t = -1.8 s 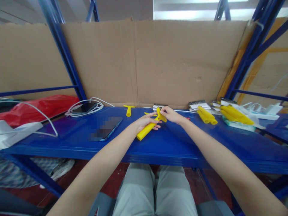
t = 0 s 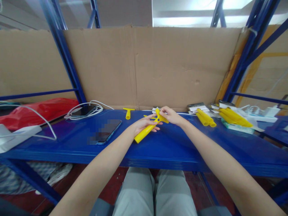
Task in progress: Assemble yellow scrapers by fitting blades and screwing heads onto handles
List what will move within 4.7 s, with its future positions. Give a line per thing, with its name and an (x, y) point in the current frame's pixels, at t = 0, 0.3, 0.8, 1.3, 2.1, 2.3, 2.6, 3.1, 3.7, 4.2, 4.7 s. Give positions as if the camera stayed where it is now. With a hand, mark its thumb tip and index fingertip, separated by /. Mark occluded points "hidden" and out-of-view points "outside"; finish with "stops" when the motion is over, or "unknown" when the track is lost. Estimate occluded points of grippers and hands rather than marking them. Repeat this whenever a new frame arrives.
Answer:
red-handled screwdriver: (186, 122) (186, 122) (186, 122) (186, 122) (186, 122) (186, 122) (186, 122) (186, 122) (186, 122) (175, 123) hidden
left hand: (158, 123)/(158, 113) (158, 123)/(158, 113) (159, 123)/(159, 113) (159, 124)/(159, 114) (159, 127)/(160, 119) (160, 126)/(160, 119) (159, 126)/(161, 119) (159, 125)/(160, 118) (158, 124)/(159, 116) stops
right hand: (159, 112)/(161, 114) (159, 112)/(161, 113) (158, 113)/(162, 111) (158, 114)/(159, 113) (157, 118)/(157, 117) (157, 118)/(157, 117) (157, 117)/(156, 116) (158, 116)/(155, 115) (171, 114)/(169, 112) (174, 121)/(174, 120) unknown

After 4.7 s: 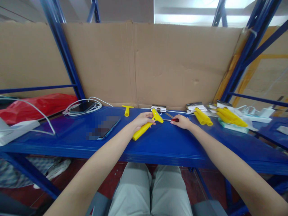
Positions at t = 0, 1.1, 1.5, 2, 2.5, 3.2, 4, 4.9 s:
yellow scraper with handle: (146, 126) (143, 125) (142, 125) (143, 125) (143, 126) (144, 126) (142, 126) (140, 125)
red-handled screwdriver: hidden (180, 111) (177, 112) (176, 114) (176, 114) (176, 115) (175, 115) (171, 115)
left hand: (156, 122)/(157, 113) (151, 120)/(151, 113) (150, 120)/(150, 113) (151, 119)/(151, 112) (151, 119)/(151, 112) (152, 120)/(152, 112) (149, 120)/(150, 112) (147, 120)/(147, 112)

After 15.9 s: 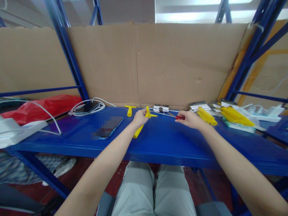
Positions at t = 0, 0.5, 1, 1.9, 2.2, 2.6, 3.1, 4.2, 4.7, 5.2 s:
red-handled screwdriver: (173, 116) (172, 118) (173, 118) (175, 122) (178, 123) (181, 123) stops
right hand: (176, 120)/(178, 120) (176, 122)/(179, 122) (176, 123)/(178, 122) (180, 125)/(181, 124) (183, 126)/(184, 126) (189, 126)/(188, 125) (186, 126)/(185, 125) (173, 106)/(176, 105) (162, 108)/(169, 108) (163, 108)/(168, 106)

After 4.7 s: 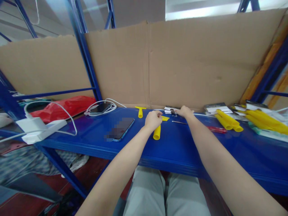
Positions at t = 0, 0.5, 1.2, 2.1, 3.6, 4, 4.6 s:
yellow scraper with handle: (158, 127) (158, 128) (158, 128) (157, 127) (157, 125) (157, 116) (154, 116)
black and white packaging card: (171, 109) (172, 110) (171, 110) (185, 95) (176, 116) (172, 120) (169, 118)
left hand: (159, 116)/(162, 115) (159, 116)/(163, 114) (159, 116)/(163, 115) (158, 116)/(161, 114) (161, 122)/(158, 123) (156, 112)/(160, 113) (160, 111)/(164, 112)
right hand: (174, 109)/(181, 109) (175, 110)/(180, 108) (175, 110)/(178, 109) (185, 98)/(189, 99) (184, 114)/(181, 115) (179, 117)/(175, 117) (176, 119)/(174, 118)

